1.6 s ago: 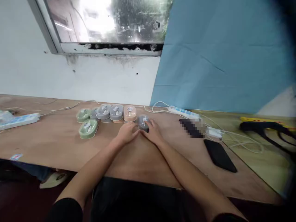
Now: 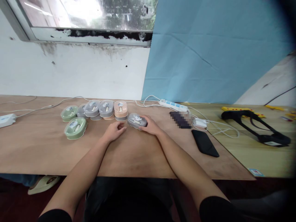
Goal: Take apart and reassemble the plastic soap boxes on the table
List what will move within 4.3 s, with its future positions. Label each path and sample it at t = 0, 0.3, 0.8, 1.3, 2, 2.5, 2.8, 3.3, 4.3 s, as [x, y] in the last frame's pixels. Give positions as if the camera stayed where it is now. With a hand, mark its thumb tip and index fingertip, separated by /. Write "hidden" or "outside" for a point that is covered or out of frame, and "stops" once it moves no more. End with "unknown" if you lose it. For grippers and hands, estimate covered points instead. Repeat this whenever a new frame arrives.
gray soap box body: [137, 121] [135, 124] [132, 127] [132, 128] [133, 128] [133, 128] [133, 128] [134, 129] [134, 117]
clear soap box lid: [137, 119] [135, 121] [132, 123] [139, 115] [149, 115] [141, 116] [142, 115] [139, 112] hidden
left hand: [126, 128]/[125, 125] [127, 129]/[124, 120] [127, 130]/[124, 120] [127, 130]/[124, 119] [129, 133]/[128, 122] [129, 133]/[128, 122] [130, 134]/[128, 121] [133, 137]/[129, 121] [133, 123]/[129, 118]
right hand: [140, 128]/[139, 116] [139, 129]/[137, 118] [136, 132]/[134, 120] [143, 120]/[144, 113] [149, 115]/[156, 111] [142, 122]/[143, 119] [144, 119]/[146, 119] [142, 120]/[142, 113] [136, 122]/[143, 109]

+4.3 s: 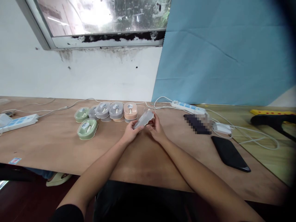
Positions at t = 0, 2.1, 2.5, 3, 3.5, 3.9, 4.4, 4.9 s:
gray soap box body: [144, 120] [165, 117] [159, 114] stops
green soap box body: [87, 129] [87, 129] [87, 129] [87, 129] [87, 129] [87, 129] [92, 128] [142, 138]
clear soap box lid: [86, 126] [86, 126] [86, 126] [86, 126] [86, 126] [86, 126] [111, 130] [142, 135]
left hand: [144, 126]/[139, 121] [167, 125]/[163, 117] [163, 127]/[161, 119] [163, 127]/[158, 116] [160, 128]/[156, 115] [138, 128]/[139, 122] [101, 125]/[90, 118] [144, 147]/[146, 129]
right hand: [147, 126]/[154, 112] [175, 117]/[174, 116] [174, 122]/[173, 121] [165, 121]/[168, 120] [163, 119]/[168, 115] [154, 126]/[154, 125] [158, 123]/[157, 124] [154, 126]/[154, 126]

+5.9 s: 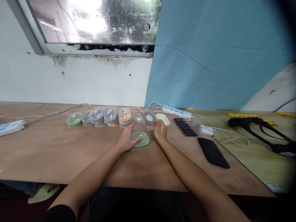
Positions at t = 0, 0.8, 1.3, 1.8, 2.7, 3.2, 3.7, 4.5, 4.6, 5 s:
green soap box body: [139, 140] [139, 140] [139, 140] [139, 140] [140, 141] [140, 141] [140, 140] [138, 131] [139, 131] [135, 128]
clear soap box lid: [149, 118] [139, 116] stops
left hand: [141, 138]/[135, 123] [142, 139]/[141, 133] [142, 139]/[141, 133] [142, 139]/[141, 134] [142, 140]/[141, 134] [142, 139]/[141, 135] [143, 150]/[142, 135] [138, 137]/[136, 130] [138, 136]/[137, 130] [135, 132]/[134, 127]
right hand: [157, 122]/[152, 122] [143, 118]/[145, 113] [141, 121]/[139, 121] [139, 120]/[138, 120] [141, 122]/[139, 121] [141, 123]/[137, 120] [143, 120]/[141, 117] [147, 130]/[144, 124] [148, 129]/[145, 124] [153, 126]/[152, 125]

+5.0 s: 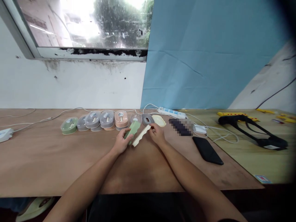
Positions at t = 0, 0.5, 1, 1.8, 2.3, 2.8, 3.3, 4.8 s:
green soap box body: [133, 131] [138, 135] [140, 137] [140, 137] [140, 138] [140, 137] [140, 137] [126, 126]
cream soap box tray: [142, 136] [160, 115] [160, 120] stops
left hand: [132, 135]/[131, 130] [138, 143]/[136, 133] [140, 147]/[138, 135] stops
right hand: [150, 127]/[148, 127] [162, 124]/[167, 119] [165, 124]/[170, 121] [163, 125]/[164, 121] [162, 124]/[162, 123] [161, 124]/[162, 124] [161, 124]/[162, 123] [131, 145]/[129, 142]

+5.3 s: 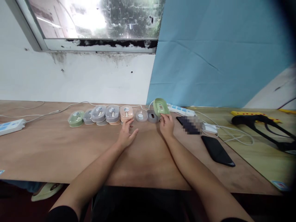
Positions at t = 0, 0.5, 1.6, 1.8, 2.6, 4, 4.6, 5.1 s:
green soap box body: [161, 109] [156, 113] stops
pink soap box body: [127, 113] [127, 113] [127, 113] [127, 113] [128, 113] [143, 123] stops
clear soap box lid: [126, 110] [126, 110] [127, 110] [127, 109] [128, 110] [141, 121] [139, 124] [141, 122]
left hand: [136, 129]/[133, 119] [132, 123]/[129, 114] [132, 122]/[131, 114] [132, 121]/[131, 114] [133, 122]/[133, 114] [139, 126]/[137, 120] [135, 123]/[138, 121] [137, 123]/[138, 120]
right hand: [162, 118]/[159, 114] [158, 118]/[154, 115] [155, 118]/[152, 115] [155, 118]/[153, 114] [155, 118]/[153, 117] [147, 126]/[148, 115] [147, 125]/[147, 117] [148, 125]/[148, 118]

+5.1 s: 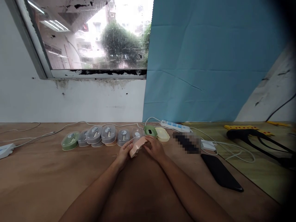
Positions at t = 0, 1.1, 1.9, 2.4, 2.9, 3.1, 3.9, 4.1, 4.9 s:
pink soap box body: [138, 147] [136, 153] [135, 156] [135, 155] [135, 156] [134, 154] [130, 145] [130, 144] [133, 149]
clear soap box lid: [137, 143] [135, 144] [138, 133] stops
left hand: [133, 144]/[134, 140] [132, 153]/[125, 138] [128, 151]/[131, 147] [128, 150]/[132, 147] [128, 150]/[132, 148] [128, 149]/[132, 147] [122, 141]/[129, 143] [123, 142]/[130, 145] [130, 155]/[132, 145]
right hand: [144, 145]/[144, 138] [142, 160]/[140, 139] [138, 139]/[139, 137] [141, 138]/[139, 135] [141, 139]/[138, 136] [140, 140]/[137, 136] [142, 140]/[140, 136] [139, 143]/[138, 137] [141, 142]/[141, 142]

